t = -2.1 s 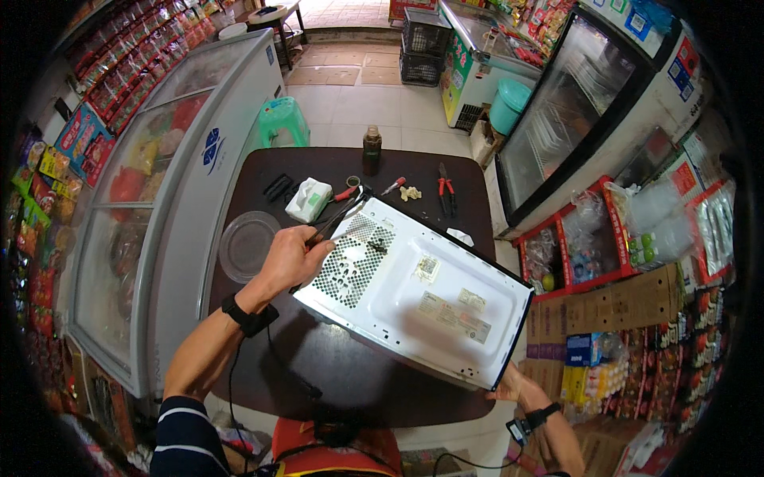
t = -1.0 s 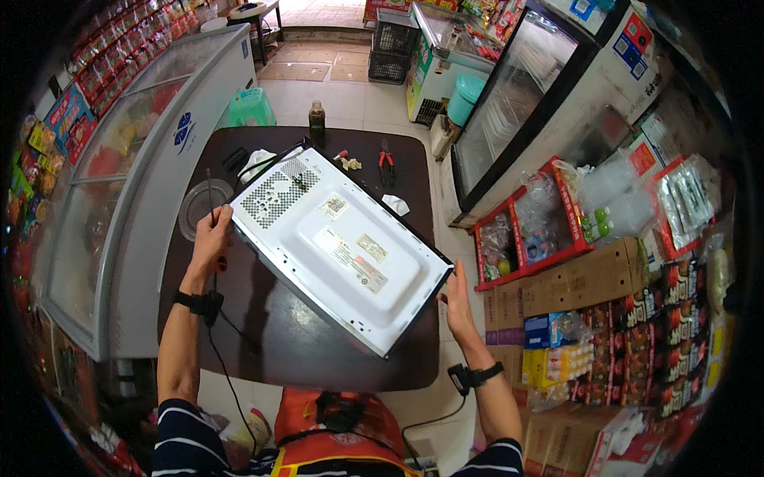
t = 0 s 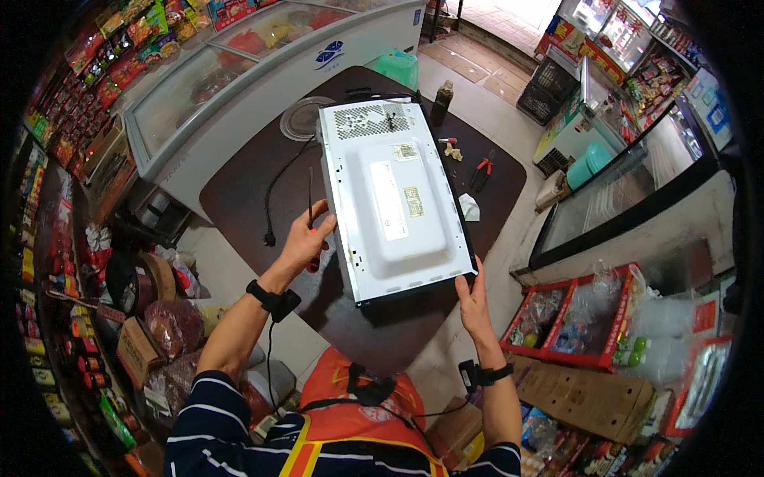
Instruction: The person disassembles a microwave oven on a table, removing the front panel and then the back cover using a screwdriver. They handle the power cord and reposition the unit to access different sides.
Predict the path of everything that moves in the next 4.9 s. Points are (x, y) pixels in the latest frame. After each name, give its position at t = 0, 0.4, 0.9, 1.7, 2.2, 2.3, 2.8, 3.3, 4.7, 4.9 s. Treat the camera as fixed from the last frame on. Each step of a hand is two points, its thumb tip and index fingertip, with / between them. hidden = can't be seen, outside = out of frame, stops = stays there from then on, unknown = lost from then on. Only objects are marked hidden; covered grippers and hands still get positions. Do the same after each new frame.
white microwave oven: (394, 200) (394, 196) (404, 198) (368, 209) (376, 221) (382, 220) (387, 218) (391, 216) (380, 220) (382, 222)
long orange-handled screwdriver: (312, 227) (310, 154) (307, 140) (276, 314) (334, 357) (338, 363) (341, 387) (297, 354) (310, 367) (328, 381)
left hand: (334, 215)/(325, 202) (327, 146)/(315, 136) (323, 125)/(321, 125) (281, 289)/(255, 304) (325, 336)/(305, 349) (330, 343)/(311, 358) (318, 366)/(303, 370) (303, 333)/(301, 337) (291, 325)/(294, 326) (286, 360)/(280, 349)
right hand: (458, 277)/(471, 252) (467, 274)/(470, 265) (484, 262)/(477, 255) (439, 147)/(427, 147) (419, 140)/(405, 140) (421, 141)/(402, 140) (432, 164)/(409, 153) (443, 177)/(411, 157) (463, 196)/(444, 182) (472, 180)/(466, 178)

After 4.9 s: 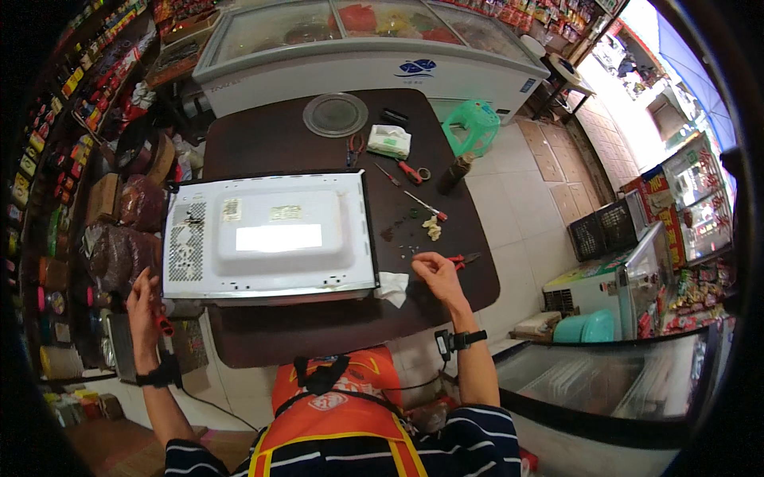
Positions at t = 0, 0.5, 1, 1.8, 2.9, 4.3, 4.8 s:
long orange-handled screwdriver: (161, 317) (258, 380) (296, 382) (290, 359) (285, 354) (351, 291) (366, 286)
small metal screw: hidden hidden (406, 245) (377, 281) (380, 279) (372, 285) (369, 286)
left hand: (143, 279)/(151, 271) (256, 360)/(256, 352) (298, 394)/(302, 368) (281, 379)/(290, 362) (275, 375)/(284, 361) (358, 313)/(353, 276) (373, 306)/(374, 276)
right hand: (414, 266)/(414, 259) (416, 244)/(419, 241) (408, 237)/(408, 235) (385, 283)/(381, 277) (386, 285)/(383, 268) (376, 289)/(382, 261) (374, 289)/(378, 261)

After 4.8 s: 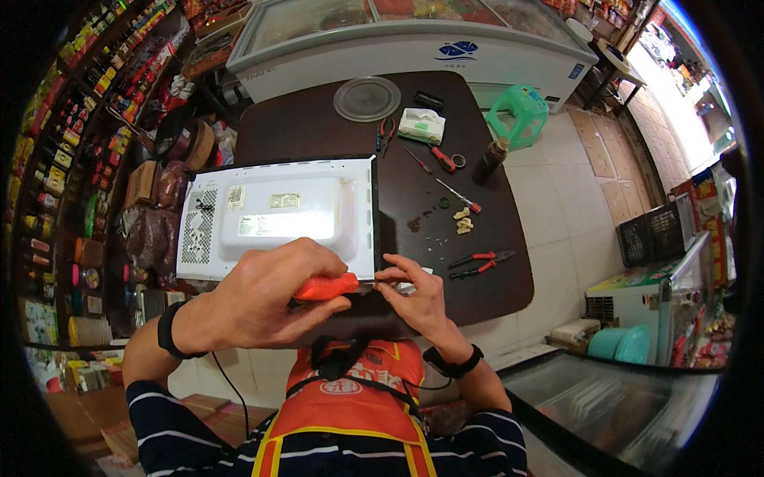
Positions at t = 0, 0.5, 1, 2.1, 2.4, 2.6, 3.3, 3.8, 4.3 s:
left hand: (343, 309)/(340, 277) (395, 305)/(408, 281) (420, 319)/(441, 291) (394, 308)/(431, 284) (384, 298)/(403, 264) (396, 293)/(416, 260) (396, 288)/(416, 266) (405, 281)/(412, 254) (407, 311)/(391, 262)

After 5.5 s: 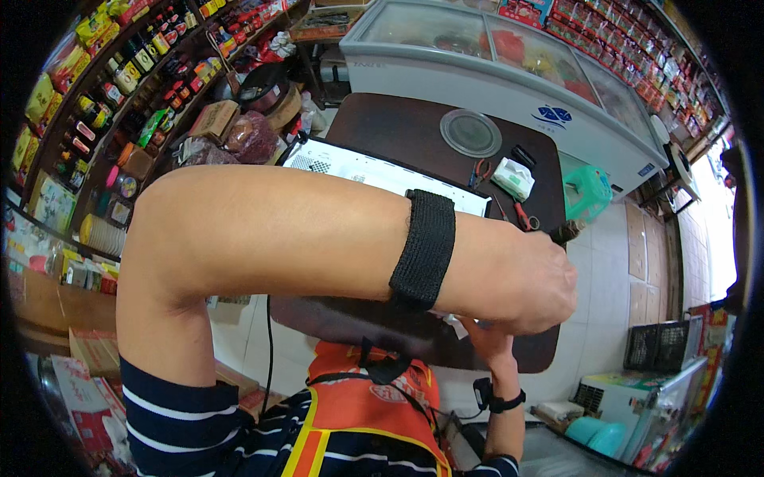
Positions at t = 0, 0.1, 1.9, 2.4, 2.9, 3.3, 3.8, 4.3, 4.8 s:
left hand: (510, 330)/(528, 302) (510, 334)/(527, 307) (510, 358)/(528, 313) (502, 367)/(528, 320) (513, 342)/(532, 313) (518, 350)/(532, 319) (512, 348)/(532, 321) (511, 326)/(534, 306) (523, 332)/(535, 311)

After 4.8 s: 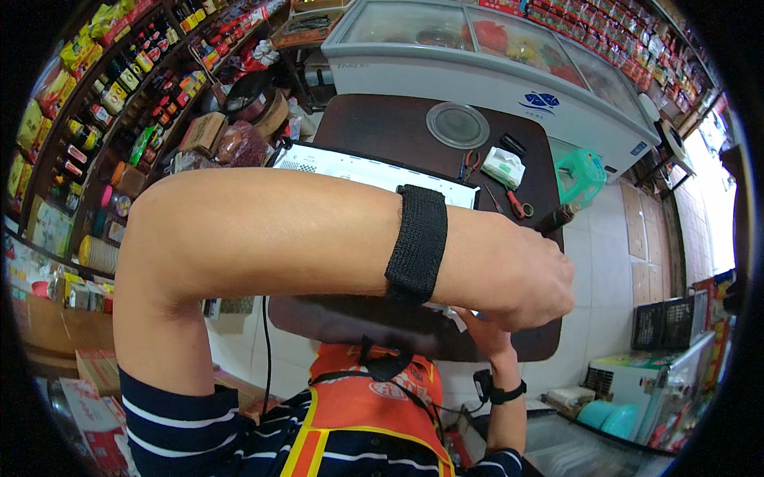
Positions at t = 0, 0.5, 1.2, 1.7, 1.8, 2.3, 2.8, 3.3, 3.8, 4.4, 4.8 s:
long orange-handled screwdriver: hidden hidden hidden hidden hidden hidden hidden hidden (275, 187) (262, 257) (287, 276)
small metal screw: hidden hidden hidden hidden hidden hidden hidden hidden hidden (486, 257) (505, 220)
left hand: (518, 320)/(529, 297) (512, 324)/(532, 305) (523, 333)/(531, 300) (511, 338)/(531, 303) (509, 344)/(530, 305) (506, 332)/(521, 291) (503, 318)/(515, 293) (518, 290)/(522, 260) (242, 183)/(243, 182) (232, 260)/(229, 255) (258, 281)/(251, 271)
right hand: (451, 312)/(472, 280) (448, 306)/(472, 277) (451, 314)/(468, 285) (449, 319)/(469, 281) (448, 317)/(471, 277) (451, 315)/(467, 282) (454, 310)/(471, 280) (454, 303)/(463, 286) (506, 289)/(508, 284) (486, 256)/(489, 254) (505, 233)/(503, 231)

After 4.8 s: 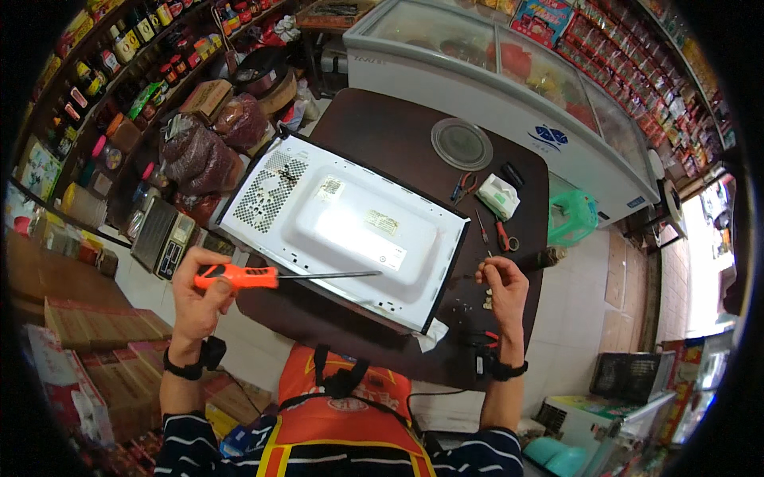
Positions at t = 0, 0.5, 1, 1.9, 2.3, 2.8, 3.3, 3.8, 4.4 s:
long orange-handled screwdriver: (259, 277) (255, 274) (248, 263) (219, 288) (186, 284) (133, 222) (136, 207) (144, 200) (168, 187)
small metal screw: (489, 255) (371, 305) (349, 298) (325, 313) (282, 315) (233, 246) hidden hidden hidden
left hand: (229, 277)/(223, 264) (230, 269)/(231, 254) (227, 260)/(226, 243) (207, 306)/(199, 270) (188, 304)/(170, 263) (144, 247)/(124, 201) (146, 220)/(135, 182) (153, 207)/(146, 177) (158, 196)/(162, 180)
right hand: (487, 268)/(485, 266) (375, 309)/(375, 299) (350, 304)/(352, 294) (326, 320)/(329, 311) (285, 320)/(285, 311) (241, 254)/(234, 237) (234, 231)/(229, 210) (234, 232)/(230, 208) (226, 231)/(225, 215)

